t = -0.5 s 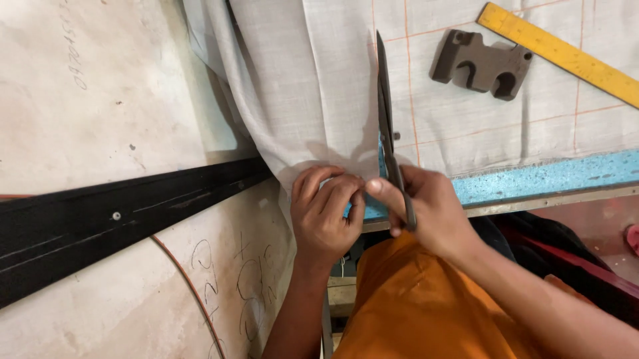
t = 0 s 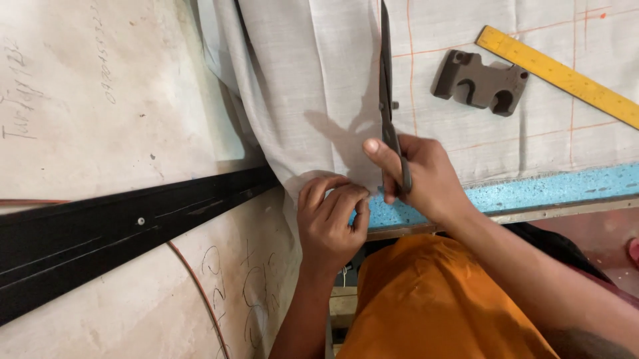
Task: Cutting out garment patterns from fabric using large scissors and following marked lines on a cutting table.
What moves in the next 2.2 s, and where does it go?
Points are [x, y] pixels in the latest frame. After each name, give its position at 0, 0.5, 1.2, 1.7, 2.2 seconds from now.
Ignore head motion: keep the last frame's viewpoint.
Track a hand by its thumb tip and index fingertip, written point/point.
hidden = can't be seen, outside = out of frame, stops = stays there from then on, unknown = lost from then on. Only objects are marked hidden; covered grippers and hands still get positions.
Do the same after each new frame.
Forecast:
large black scissors: [387, 108] [385, 70] [380, 24] outside outside
right hand: [365, 145]/[385, 179] [363, 104]/[381, 141] [353, 52]/[377, 90] [358, 32]/[381, 62] [366, 12]/[401, 46]

